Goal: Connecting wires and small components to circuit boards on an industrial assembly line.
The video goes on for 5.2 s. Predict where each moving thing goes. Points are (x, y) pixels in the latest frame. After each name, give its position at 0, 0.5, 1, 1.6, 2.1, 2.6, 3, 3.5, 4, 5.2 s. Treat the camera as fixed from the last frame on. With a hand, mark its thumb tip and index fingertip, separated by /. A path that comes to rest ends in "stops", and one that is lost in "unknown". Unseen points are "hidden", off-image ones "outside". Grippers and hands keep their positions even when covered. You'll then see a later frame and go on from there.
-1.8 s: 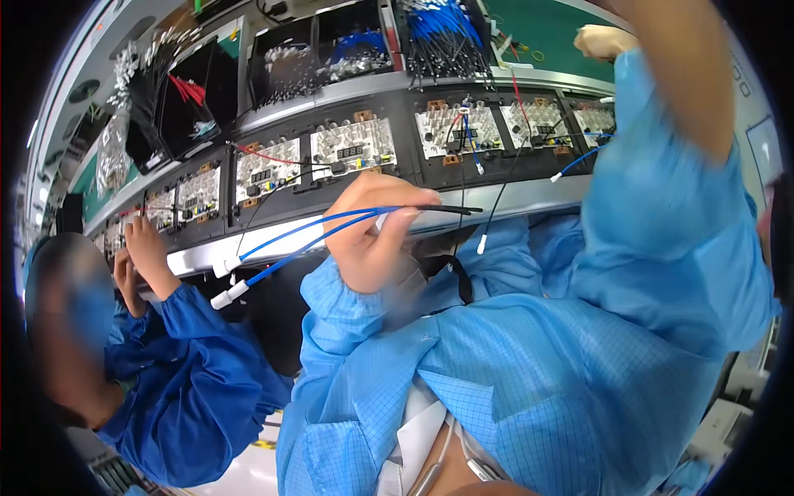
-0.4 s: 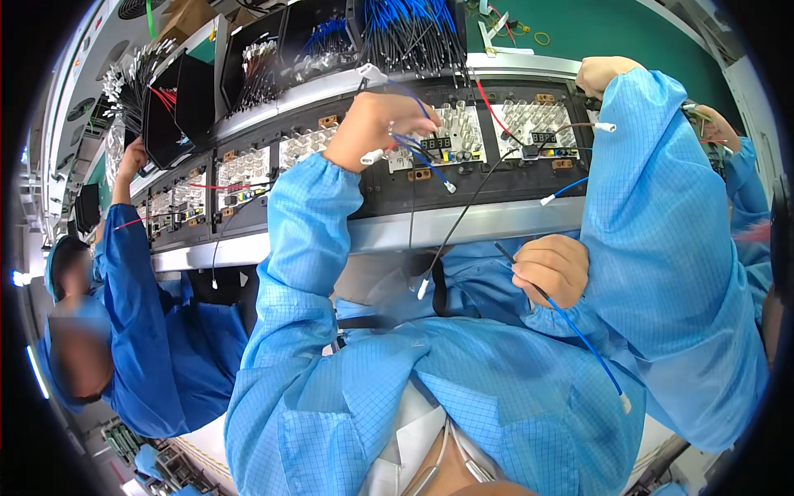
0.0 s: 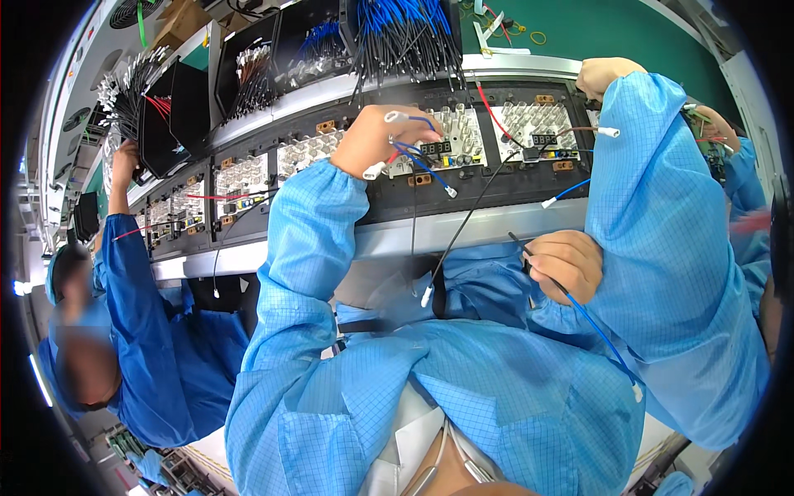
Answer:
blue wire with white connector: (424, 120) (441, 125) (432, 128) (472, 119) (496, 150) (557, 192) stops
blue wire with white connector: (579, 310) (606, 300) (622, 280) (625, 204) (614, 163) (606, 166) (605, 161) (609, 168) (619, 138) (631, 158)
left hand: (433, 139)/(434, 132) (430, 142)/(430, 136) (431, 148)/(433, 142) (460, 144)/(460, 134) (462, 153)/(462, 142) (433, 104)/(433, 126) (431, 108)/(431, 125) (432, 109)/(433, 126) (437, 91)/(441, 118) (350, 282)/(367, 288)
right hand: (516, 269)/(532, 260) (549, 261)/(561, 249) (567, 246)/(576, 230) (566, 173)/(564, 172) (570, 150)/(568, 148) (564, 150)/(564, 146) (564, 148)/(565, 143) (570, 151)/(569, 147) (575, 138)/(573, 139) (596, 216)/(604, 207)

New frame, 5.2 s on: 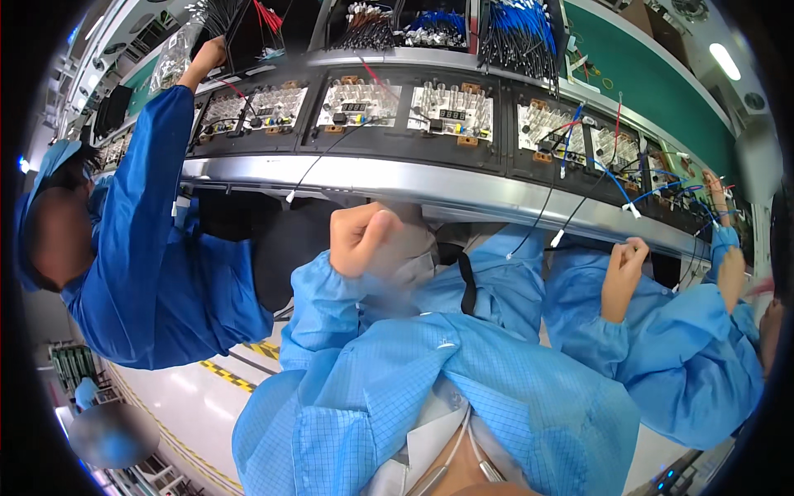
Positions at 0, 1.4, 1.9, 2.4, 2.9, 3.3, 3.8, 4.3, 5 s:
left hand: (385, 212)/(397, 229) (280, 257)/(305, 270) (302, 256)/(320, 269) (301, 254)/(319, 266) (304, 251)/(319, 264) (302, 248)/(318, 259) (298, 246)/(319, 253) outside (345, 28)/(339, 31)
right hand: (621, 243)/(630, 237) (476, 93)/(477, 88) (479, 95)/(481, 92) (476, 93)/(481, 92) (474, 94)/(477, 91) (476, 95)/(477, 91) (476, 147)/(482, 142) (440, 278)/(447, 275) (453, 279)/(453, 277)

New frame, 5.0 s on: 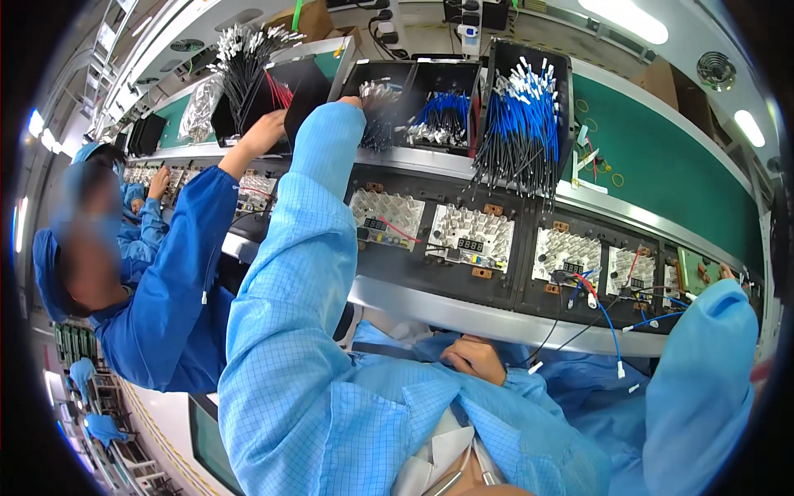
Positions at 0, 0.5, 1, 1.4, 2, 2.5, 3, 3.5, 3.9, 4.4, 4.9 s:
brown wire with white connector: hidden hidden hidden (510, 264) (329, 214) (345, 233) (345, 248) (356, 245) (369, 250) (355, 233) (355, 250)
brown wire with white connector: hidden hidden hidden (530, 252) (592, 273) (591, 279) (596, 284) (565, 264) (567, 253) stops
left hand: (361, 105)/(356, 106) (343, 100)/(339, 97) (353, 46)/(349, 44) (461, 256)/(468, 248) (379, 217)/(381, 212) (375, 225)/(378, 221) (371, 232)/(374, 227) (376, 228)/(376, 223) (378, 225)/(379, 221) (388, 227)/(387, 223) (387, 232)/(388, 228)
right hand: (446, 356)/(446, 355) (445, 356)/(448, 351) (458, 342)/(451, 340) (477, 273)/(477, 228) (558, 255)/(532, 247) (562, 251)/(552, 248) (568, 256)/(557, 252) (528, 244)/(526, 245) (530, 237)/(525, 240) stops

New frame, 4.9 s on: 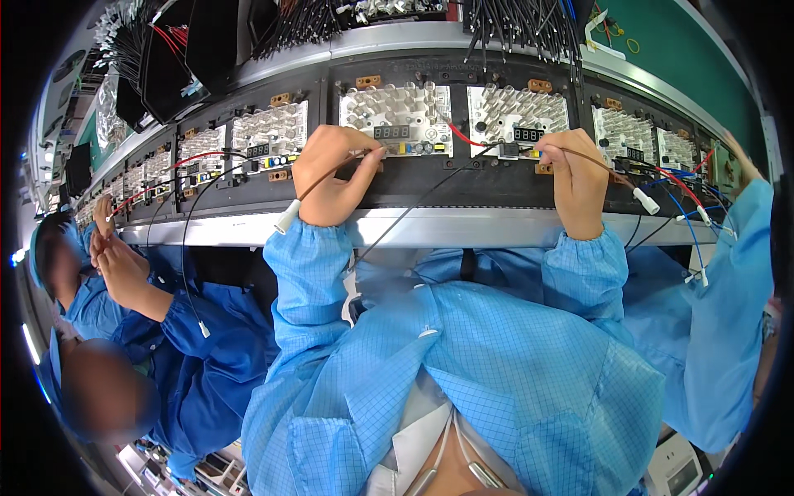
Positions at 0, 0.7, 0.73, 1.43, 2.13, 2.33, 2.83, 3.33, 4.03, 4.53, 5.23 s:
brown wire with white connector: (325, 177) (424, 149) stops
brown wire with white connector: (595, 162) (581, 195) stops
blue double wire with ring terminal: hidden hidden hidden hidden hidden hidden hidden outside outside (571, 277) (634, 224)
blue double wire with ring terminal: hidden hidden hidden hidden hidden hidden hidden outside outside (570, 246) (281, 142)
left hand: (375, 152)/(374, 147) outside outside (371, 4)/(372, 6) outside (378, 3)/outside (355, 6)/(354, 0) outside unknown
right hand: (549, 143)/(545, 147) (528, 169)/(527, 151) (530, 175)/(530, 150) (527, 199)/(522, 183) (528, 190)/(521, 176) (521, 199)/(516, 188) (521, 197)/(512, 182) (524, 187)/(515, 174) (548, 184)/(548, 175) (551, 228)/(549, 205) (626, 168)/(605, 164)

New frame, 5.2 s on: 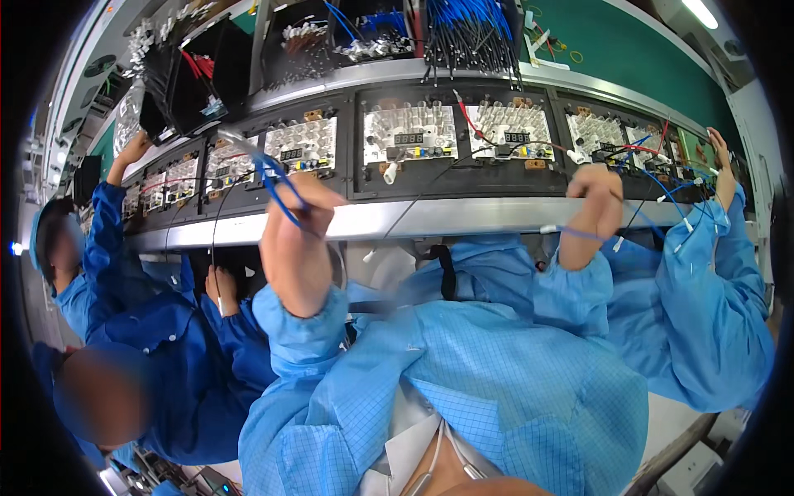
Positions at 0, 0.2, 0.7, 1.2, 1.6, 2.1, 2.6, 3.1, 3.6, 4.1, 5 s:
blue double wire with ring terminal: (602, 233) (617, 185) (577, 148) (579, 152) (563, 141) (574, 148) stops
blue double wire with ring terminal: (273, 180) (211, 170) (241, 164) (261, 114) (243, 109) (208, 252) (504, 312) (574, 306) (617, 295) (551, 207) (552, 188)
left hand: (281, 228)/(335, 203) (253, 197)/(274, 178) (289, 153)/(286, 140) (305, 134)/(307, 127) (297, 139)/(295, 130) (309, 255)/(289, 242) (457, 316)/(468, 301) (455, 276)/(473, 260) (490, 285)/(511, 262) (448, 209)/(455, 198) (440, 221)/(457, 203)
right hand: (595, 182)/(576, 182) (566, 146)/(556, 147) (540, 148)/(536, 149) (548, 152)/(542, 150) (536, 156)/(530, 149) (577, 240)/(581, 231) (449, 276)/(445, 263) (516, 201)/(528, 185) (588, 211)/(612, 208) (502, 164)/(504, 155) (488, 166)/(485, 159)

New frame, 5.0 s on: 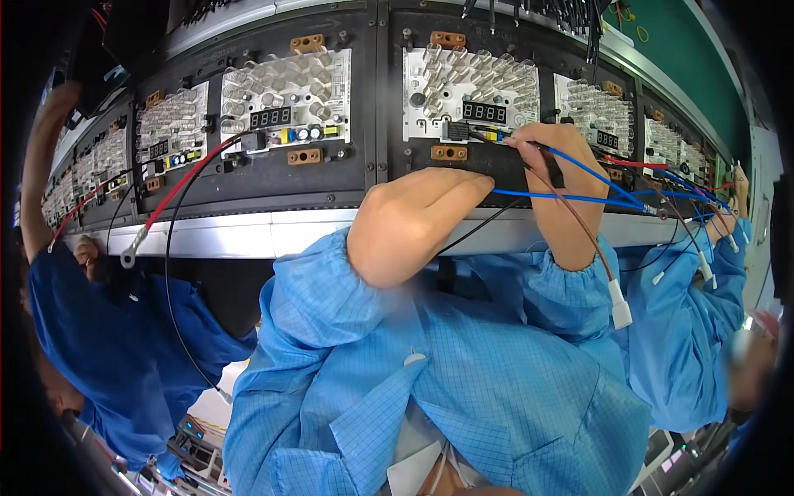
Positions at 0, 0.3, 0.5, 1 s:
blue double wire with ring terminal: (595, 188) (591, 183) (579, 165) (561, 161)
left hand: (457, 199)/(484, 182) (460, 197)/(489, 180) (464, 199)/(490, 181) (456, 169)/(469, 158)
right hand: (523, 144)/(524, 135) (524, 141)/(524, 129) (516, 144)/(517, 130) (607, 237)/(607, 222)

